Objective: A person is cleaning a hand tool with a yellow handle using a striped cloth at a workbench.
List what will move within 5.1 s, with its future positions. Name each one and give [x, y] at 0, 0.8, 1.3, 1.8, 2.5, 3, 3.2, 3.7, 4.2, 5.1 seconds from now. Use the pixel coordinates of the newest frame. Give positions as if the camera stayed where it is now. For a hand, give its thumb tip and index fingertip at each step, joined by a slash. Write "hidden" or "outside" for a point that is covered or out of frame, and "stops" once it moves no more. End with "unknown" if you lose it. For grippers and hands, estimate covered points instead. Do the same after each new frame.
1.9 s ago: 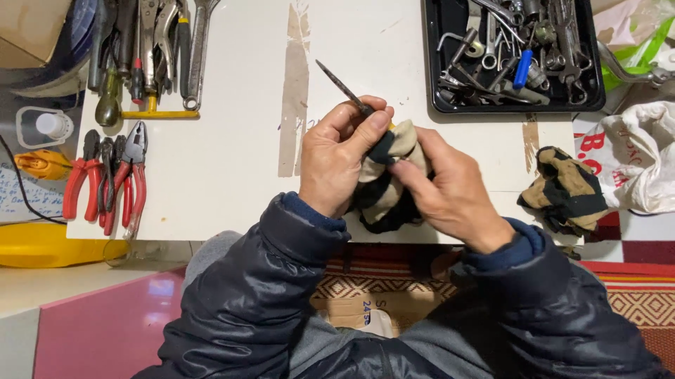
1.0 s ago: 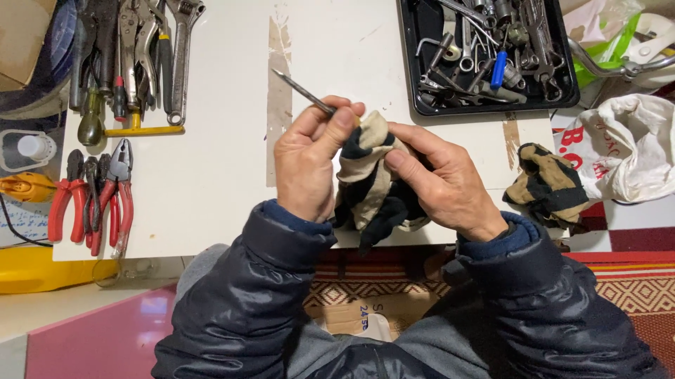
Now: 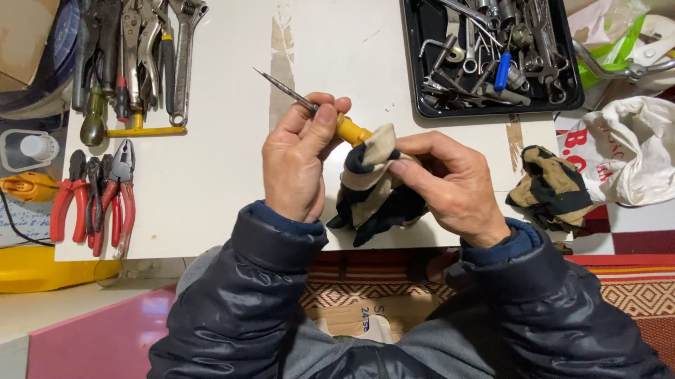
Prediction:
yellow-handled screwdriver: [336, 122] [347, 125] [366, 133] [354, 126] [356, 132] [360, 125] [365, 129] [372, 141] [358, 132] [335, 116]
black and cream striped cloth: [377, 186] [387, 187] [387, 181] [395, 182] [383, 179] [404, 174] [388, 172] [399, 189] [374, 166] [398, 152]
left hand: [328, 107]/[330, 98] [347, 112]/[344, 102] [366, 127]/[364, 115] [353, 124]/[354, 110] [366, 127]/[365, 118] [358, 125]/[355, 109] [369, 129]/[363, 116] [387, 142]/[377, 124] [364, 119]/[361, 114] [333, 109]/[330, 103]
right hand: [393, 160]/[388, 143] [405, 161]/[407, 144] [394, 151]/[390, 137] [415, 155]/[413, 140] [391, 161]/[395, 140] [430, 144]/[426, 123] [400, 148]/[402, 123] [416, 126]/[388, 160] [387, 141]/[381, 132] [417, 140]/[403, 118]

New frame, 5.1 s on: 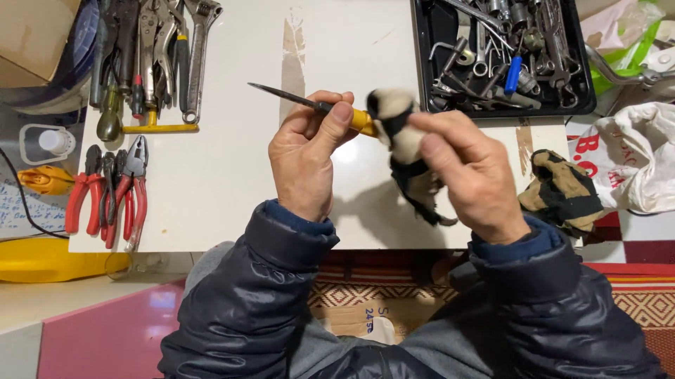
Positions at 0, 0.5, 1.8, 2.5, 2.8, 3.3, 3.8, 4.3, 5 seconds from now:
yellow-handled screwdriver: [346, 116] [359, 126] [368, 137] [377, 146] [370, 134] [359, 129] [364, 128] [365, 131] [369, 130]
black and cream striped cloth: [407, 153] [398, 161] [414, 212] [436, 233] [404, 192] [407, 169] [431, 182] [426, 173] [420, 173]
left hand: [344, 108]/[342, 103] [366, 119]/[364, 119] [374, 126]/[375, 117] [375, 135]/[378, 126] [375, 122]/[374, 113] [352, 114]/[365, 121] [352, 112]/[368, 110] [356, 116]/[370, 113] [365, 124]/[367, 112]
right hand: [426, 140]/[413, 119] [381, 158]/[389, 109] [376, 192]/[380, 162] [398, 212]/[387, 181] [374, 183]/[394, 162] [379, 163]/[393, 126] [479, 96]/[424, 131] [452, 105]/[426, 110] [432, 116]/[422, 109]

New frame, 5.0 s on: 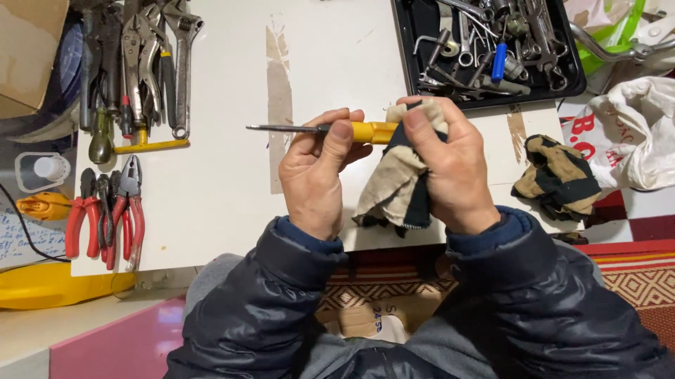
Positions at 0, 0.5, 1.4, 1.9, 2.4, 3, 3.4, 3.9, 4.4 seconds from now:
yellow-handled screwdriver: [349, 132] [384, 132] [394, 167] [406, 177] [410, 183] [399, 176] [417, 181] [403, 183] [401, 181]
black and cream striped cloth: [405, 171] [431, 147] [420, 146] [452, 135] [435, 162] [418, 155] [449, 157] [426, 159] [427, 157]
left hand: [344, 127]/[347, 114] [371, 155]/[380, 118] [398, 182]/[419, 192] [409, 188]/[421, 188] [423, 200]/[431, 187] [411, 186]/[414, 194] [420, 193]/[433, 195] [416, 195]/[426, 192] [417, 199]/[407, 184]
right hand: [410, 113]/[402, 106] [449, 92]/[444, 78] [397, 157]/[411, 65] [473, 80]/[463, 67] [425, 121]/[425, 100] [406, 145]/[400, 97] [447, 93]/[437, 86] [408, 129]/[412, 98] [404, 129]/[420, 104]

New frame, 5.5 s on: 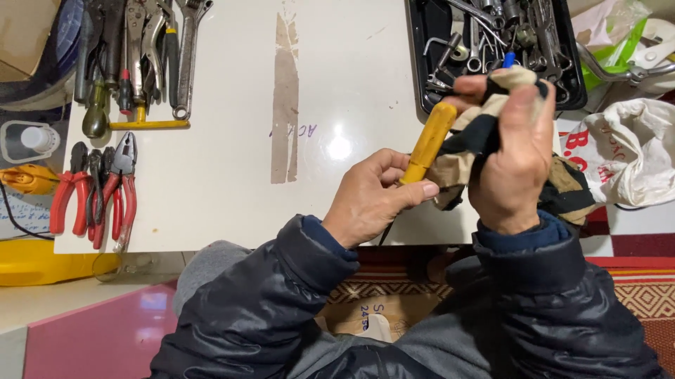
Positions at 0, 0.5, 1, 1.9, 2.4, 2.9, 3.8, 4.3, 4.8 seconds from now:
yellow-handled screwdriver: [415, 174] [407, 172] [398, 161] [370, 143] [360, 139] [357, 139] [346, 135] [369, 144] [370, 151]
black and cream striped cloth: [477, 135] [434, 142] [438, 142] [426, 150] [421, 151] [421, 148] [429, 136] [434, 157] [425, 151]
left hand: [434, 191]/[419, 176] [426, 181]/[426, 155] [417, 164]/[415, 154] [394, 143]/[386, 135] [384, 140]/[376, 130] [380, 139]/[370, 131] [370, 137]/[362, 124] [391, 152]/[390, 137] [392, 157]/[387, 147]
right hand: [529, 89]/[496, 81] [450, 123]/[439, 72] [459, 113]/[443, 78] [440, 148]/[448, 117] [438, 152]/[473, 157] [445, 136]/[479, 151] [500, 103]/[509, 121] [461, 114]/[474, 131] [467, 119]/[482, 128]

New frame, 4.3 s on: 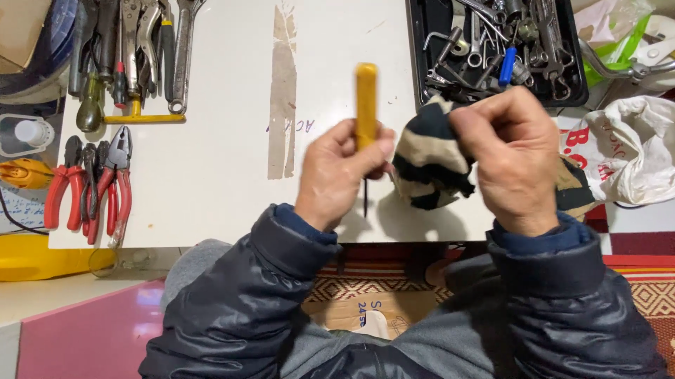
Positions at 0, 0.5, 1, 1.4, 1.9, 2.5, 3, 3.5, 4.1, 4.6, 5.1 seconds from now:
yellow-handled screwdriver: [366, 139] [367, 146] [363, 138] [378, 145] [404, 180] [405, 178] [413, 168] [414, 175] [421, 175] [431, 182] [416, 171]
black and cream striped cloth: [432, 153] [424, 147] [395, 146] [447, 139] [408, 145] [401, 138] [422, 129] [418, 134] [428, 134] [446, 159] [436, 177]
left hand: [389, 147]/[388, 132] [390, 153]/[384, 143] [383, 138]/[387, 130] [401, 152]/[399, 135] [419, 183]/[398, 194] [399, 186]/[391, 186] [430, 174]/[436, 159] [429, 186]/[431, 198] [432, 180]/[436, 180] [438, 192]/[442, 197] [422, 183]/[413, 161]
right hand: [460, 109]/[473, 126] [466, 114]/[481, 123] [404, 192]/[408, 146] [501, 109]/[495, 122] [415, 139]/[412, 131] [406, 148]/[404, 136] [455, 96]/[459, 87] [426, 127]/[425, 106] [439, 109]/[440, 111] [450, 98]/[442, 142] [437, 117]/[447, 153]

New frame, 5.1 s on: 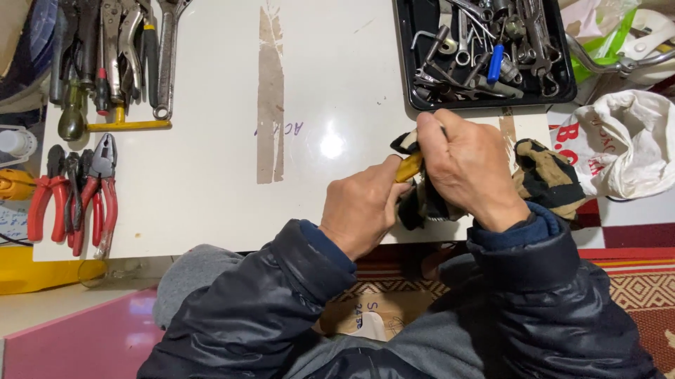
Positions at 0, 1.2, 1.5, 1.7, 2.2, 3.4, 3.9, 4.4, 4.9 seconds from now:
yellow-handled screwdriver: [404, 172] [424, 192] [425, 194] [419, 186] [426, 197] [419, 172] [399, 156] [396, 158] [414, 177]
black and cream striped cloth: [424, 177] [436, 166] [436, 155] [435, 174] [440, 170] [453, 153] [423, 134] [418, 125] [412, 134]
left hand: [411, 183]/[401, 161] [427, 198]/[437, 200] [428, 186]/[439, 204] [432, 195]/[420, 205] [433, 202]/[437, 209] [422, 172]/[436, 168] [414, 166]/[413, 158] [410, 156]/[409, 157] [426, 190]/[430, 183]
right hand: [423, 117]/[434, 153] [440, 107]/[448, 151] [440, 109]/[436, 139] [429, 119]/[443, 155] [427, 122]/[439, 162] [476, 81]/[441, 107] [419, 136]/[414, 84] [420, 135]/[414, 98] [414, 130]/[405, 125]

